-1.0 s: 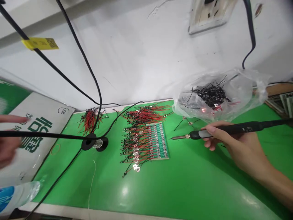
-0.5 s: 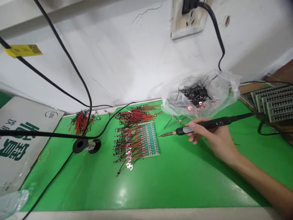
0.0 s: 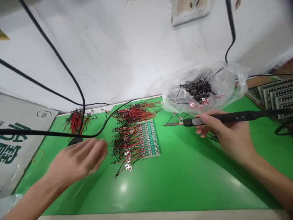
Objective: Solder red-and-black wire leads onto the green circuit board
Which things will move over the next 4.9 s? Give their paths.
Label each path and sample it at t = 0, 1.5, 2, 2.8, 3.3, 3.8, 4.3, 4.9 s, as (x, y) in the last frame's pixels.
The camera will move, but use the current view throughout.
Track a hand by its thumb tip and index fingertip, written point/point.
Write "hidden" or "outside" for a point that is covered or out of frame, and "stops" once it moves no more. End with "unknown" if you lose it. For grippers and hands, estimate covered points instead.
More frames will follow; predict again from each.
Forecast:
black soldering iron: (217, 119) hidden (261, 103) (286, 96) (245, 106) (231, 111) (208, 123) (214, 126)
green circuit board with red wire leads: (147, 139) (146, 139) (169, 144) stops
short black wire lead: (170, 119) (170, 119) (170, 119) (173, 116) (132, 131) (116, 140) (115, 135) hidden
left hand: (103, 148)/(103, 149) (153, 165)/(147, 145) (177, 160)/(170, 141) (177, 111)/(173, 110) (131, 132)/(128, 134) (112, 146)/(113, 146) (109, 145)/(108, 144) (155, 137)/(159, 136)

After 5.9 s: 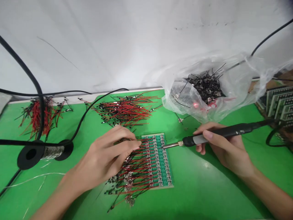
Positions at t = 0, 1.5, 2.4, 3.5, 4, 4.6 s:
black soldering iron: (215, 134) (208, 134) stops
left hand: (130, 150)/(143, 148) (141, 149)/(146, 146) (141, 150)/(146, 145) (141, 152)/(147, 146) stops
right hand: (203, 133)/(197, 135) (203, 134)/(195, 131) stops

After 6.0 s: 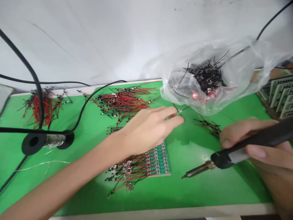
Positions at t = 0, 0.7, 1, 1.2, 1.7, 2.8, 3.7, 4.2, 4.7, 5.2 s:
black soldering iron: (247, 149) (252, 150) (236, 137) (224, 130) (207, 125) (205, 123) stops
black wire lead with metal contact: (179, 112) (174, 119) (162, 123) stops
left hand: (171, 128)/(179, 123) (174, 123)/(174, 123) (153, 130)/(148, 128) (143, 132)/(145, 130) (139, 135)/(147, 132) (141, 143)/(147, 140) (142, 142)/(145, 140) stops
right hand: (246, 150)/(229, 144) (233, 159)/(224, 158) (219, 137)/(212, 137) (212, 128)/(204, 130) (198, 124)/(193, 125) (197, 122)/(191, 123) stops

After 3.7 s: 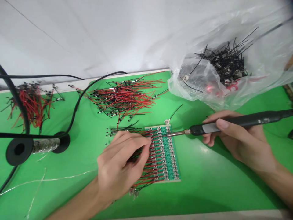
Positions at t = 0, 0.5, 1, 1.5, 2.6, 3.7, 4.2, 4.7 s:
black soldering iron: (229, 123) (228, 123) (228, 123) (229, 124) (274, 151) outside outside outside
left hand: (147, 145)/(152, 143) (147, 145)/(153, 144) (147, 146)/(154, 143) (148, 145)/(154, 142) (154, 141)/(160, 137) (171, 129)/(170, 130) (171, 131)/(168, 131) (167, 133)/(167, 135)
right hand: (216, 123)/(208, 123) (216, 123)/(207, 122) (215, 123)/(207, 123) (215, 123)/(207, 123) (261, 152)/(244, 150) outside/(273, 193) outside/(270, 195) outside/(286, 202)

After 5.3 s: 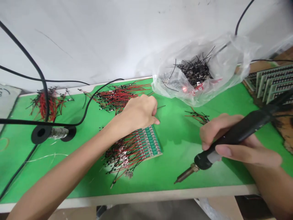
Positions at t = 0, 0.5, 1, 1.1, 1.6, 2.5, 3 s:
black soldering iron: (227, 142) (233, 138) (224, 137) (224, 134) (243, 129) (231, 128) (217, 116)
black wire lead with metal contact: (158, 109) (158, 109) (158, 109) (158, 109) (158, 109) (156, 106) (145, 106)
right hand: (219, 152)/(210, 152) (226, 147)/(215, 145) (217, 141)/(207, 139) (216, 140)/(206, 139) (232, 138)/(220, 138) (224, 130)/(213, 131) (202, 118)/(198, 122)

